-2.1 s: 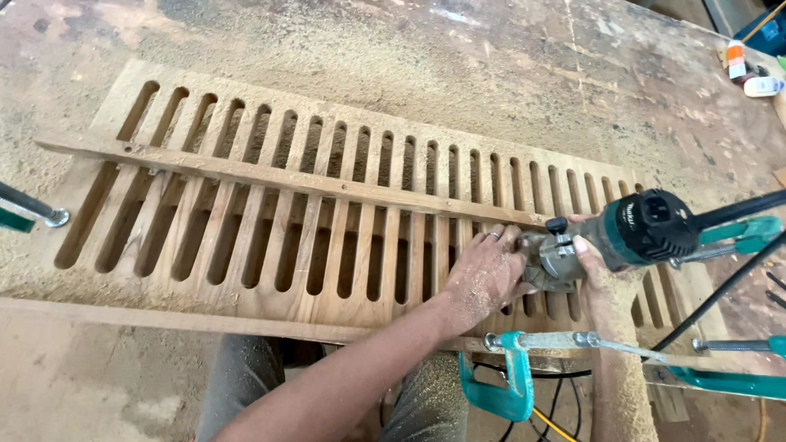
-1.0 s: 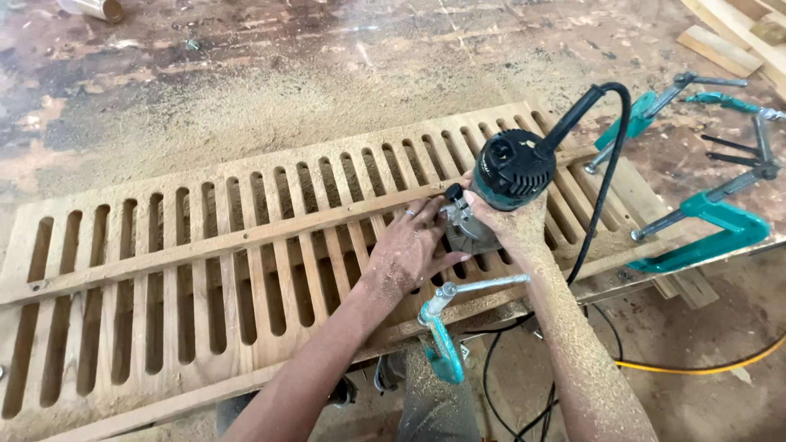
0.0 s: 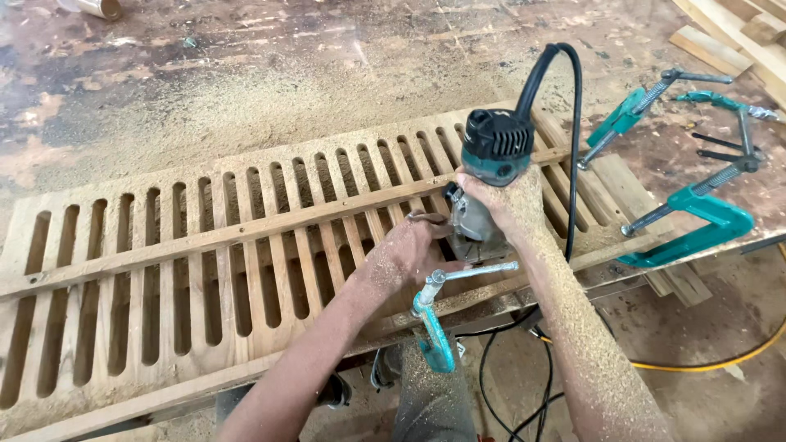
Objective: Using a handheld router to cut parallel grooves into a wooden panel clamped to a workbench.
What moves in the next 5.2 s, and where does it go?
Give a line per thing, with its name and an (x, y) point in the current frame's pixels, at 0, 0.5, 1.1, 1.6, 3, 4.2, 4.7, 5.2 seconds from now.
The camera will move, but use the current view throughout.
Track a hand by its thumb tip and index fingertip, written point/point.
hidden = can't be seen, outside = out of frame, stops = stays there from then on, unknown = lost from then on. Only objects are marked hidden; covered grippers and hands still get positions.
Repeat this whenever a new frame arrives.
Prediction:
teal and black trim router: (489, 172) (472, 163) (484, 155) (494, 157) (516, 178) (512, 175) (513, 177) (500, 158)
left hand: (460, 272)/(455, 233) (462, 255)/(452, 232) (497, 236)/(481, 220) (502, 243)/(484, 217) (480, 251)/(467, 213) unknown
right hand: (453, 176)/(469, 159) (434, 156)/(448, 149) (444, 159)/(456, 152) (454, 156)/(467, 148) (472, 180)/(480, 168) (477, 178)/(486, 165) (476, 184)/(480, 165) (470, 159)/(487, 132)

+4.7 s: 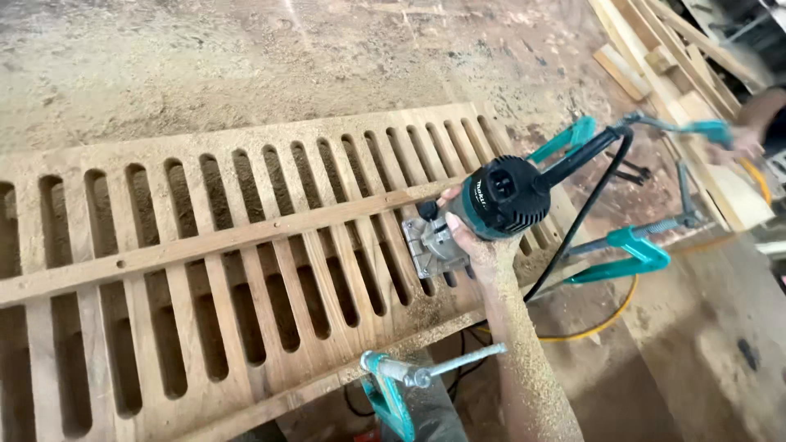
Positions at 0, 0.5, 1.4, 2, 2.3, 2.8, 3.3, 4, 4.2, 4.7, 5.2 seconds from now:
teal and black trim router: (479, 211) (471, 193) (463, 181) (464, 179) (469, 180) (473, 192) (478, 219) (478, 229) (489, 239) (487, 227) (486, 227)
right hand: (437, 213)/(445, 193) (438, 192)/(460, 161) (422, 187)/(432, 179) (424, 183)/(440, 166) (429, 185)/(446, 167) (436, 201)/(450, 187) (443, 229)/(449, 216) (436, 247)/(449, 219) (445, 261)/(457, 229) (450, 239)/(458, 207) (452, 246)/(459, 222)

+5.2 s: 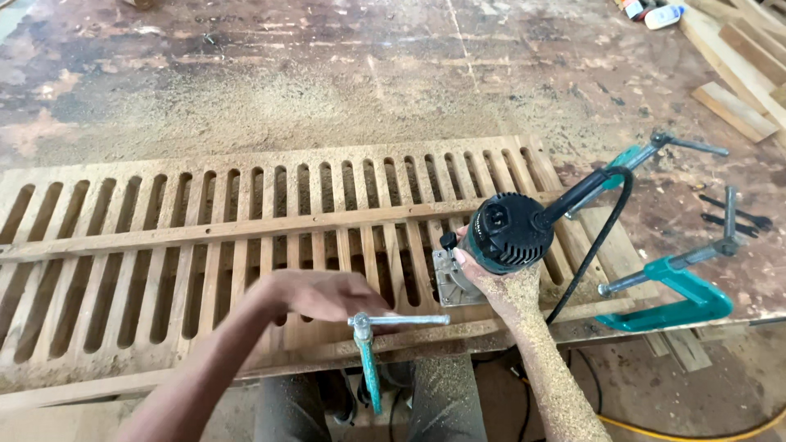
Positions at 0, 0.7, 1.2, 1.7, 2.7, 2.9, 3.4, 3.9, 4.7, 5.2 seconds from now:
teal and black trim router: (494, 246) (506, 261) (509, 261) (505, 260) (491, 235) (497, 245) (491, 258) (486, 241) (488, 243) (539, 253)
left hand: (399, 319)/(398, 319) (436, 308)/(442, 265) (411, 283)/(444, 264) (417, 292)/(438, 265) (420, 285)/(430, 249) (417, 283)/(431, 256) (406, 266)/(448, 234) (406, 252)/(421, 227) (398, 248)/(409, 232) (425, 242)/(468, 236)
right hand: (460, 260)/(468, 239) (453, 271)/(459, 255) (465, 267)/(479, 247) (465, 268)/(480, 241) (443, 242)/(462, 216) (444, 253)/(457, 232) (458, 265)/(467, 241) (451, 247)/(462, 225) (447, 251)/(458, 226) (509, 262)/(505, 234)

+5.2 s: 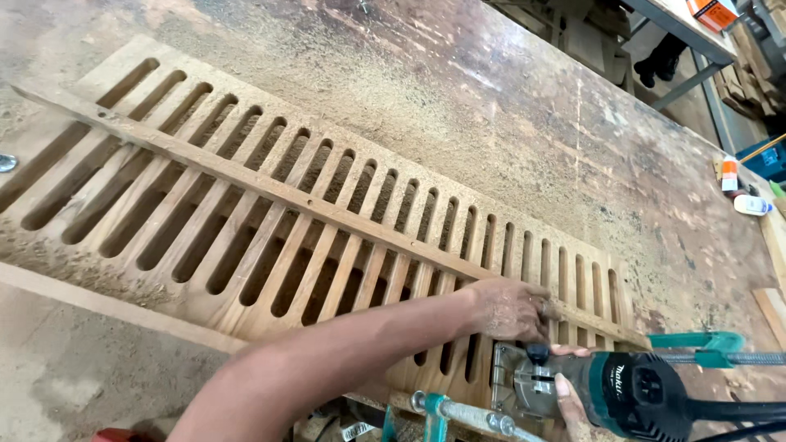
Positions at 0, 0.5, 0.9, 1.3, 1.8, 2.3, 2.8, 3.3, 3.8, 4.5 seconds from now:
teal and black trim router: (599, 389) (594, 368) (591, 346) (595, 321) (601, 326) (593, 365) (590, 385) (592, 343) (596, 324) (588, 313)
left hand: (495, 319)/(542, 338) (493, 295)/(523, 285) (496, 375)/(516, 318) (506, 360)/(508, 308) (510, 363)/(520, 315) (505, 379)/(516, 348) (496, 391)/(511, 367) (521, 411)/(525, 355) (551, 413)/(542, 359) (574, 397)/(547, 366)
right hand: (561, 379)/(571, 350) (552, 358)/(583, 337) (553, 333)/(572, 315) (533, 302)/(566, 290) (556, 310)/(591, 297) (551, 345)/(569, 335) (596, 373)/(597, 355) (550, 317)/(568, 307) (554, 288)/(581, 279) (558, 276)/(539, 278)

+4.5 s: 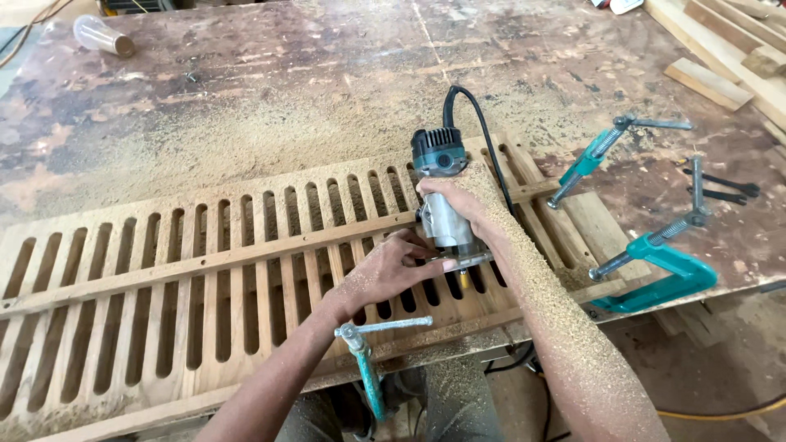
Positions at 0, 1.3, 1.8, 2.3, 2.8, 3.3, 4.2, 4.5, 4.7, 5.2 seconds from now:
teal and black trim router: (445, 196) (486, 210) (494, 221) (483, 216) (480, 208) (485, 211) (487, 208) (482, 199) stops
teal C-clamp with sliding metal handle: (362, 368) (362, 368) (362, 368) (362, 368) (362, 368) (367, 384) (362, 366) stops
left hand: (450, 268)/(441, 257) (465, 297)/(450, 253) (457, 306)/(448, 258) (409, 244)/(420, 247) (410, 326)/(430, 308) (435, 333)/(449, 333) (495, 415)/(498, 402) (285, 279)/(284, 267) (385, 277)/(386, 250) (444, 274)/(428, 228)
right hand: (400, 186)/(416, 193) (437, 213)/(465, 186) (451, 228)/(459, 208) (446, 219)/(450, 212) (445, 213)/(452, 209) (451, 214)/(462, 201) (455, 216)/(470, 188) (474, 197)/(466, 183) (463, 201)/(461, 184) (441, 202)/(452, 184)

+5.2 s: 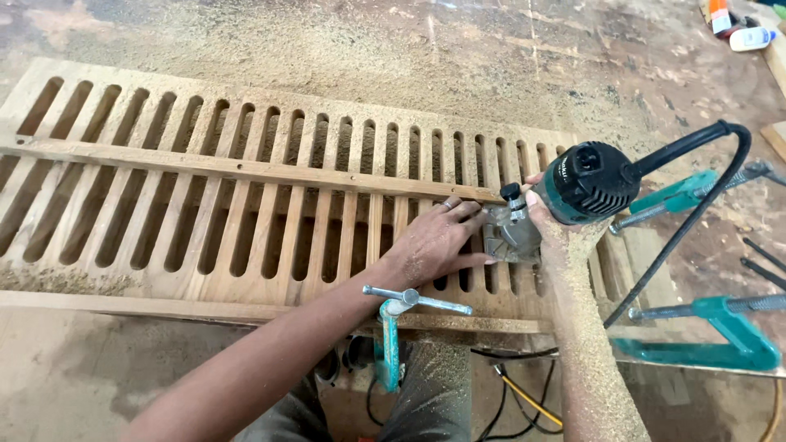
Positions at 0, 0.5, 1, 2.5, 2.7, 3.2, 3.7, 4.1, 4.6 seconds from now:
teal and black trim router: (566, 199) (566, 195) (572, 201) (575, 231) (576, 235) (581, 262) (583, 237) stops
left hand: (490, 265)/(487, 212) (493, 262)/(488, 216) (494, 266)/(496, 220) (484, 261)/(496, 244) (484, 261)/(497, 247) (479, 271)/(491, 256) (542, 407)/(538, 382) (548, 365)/(559, 337) (562, 375)/(569, 334)
right hand: (522, 191)/(543, 176) (524, 193)/(555, 169) (525, 200)/(535, 188) (522, 222)/(540, 203) (517, 228)/(535, 213) (515, 257)/(538, 234) (539, 239)/(548, 220) (529, 238)/(543, 215) (521, 240)/(543, 217)

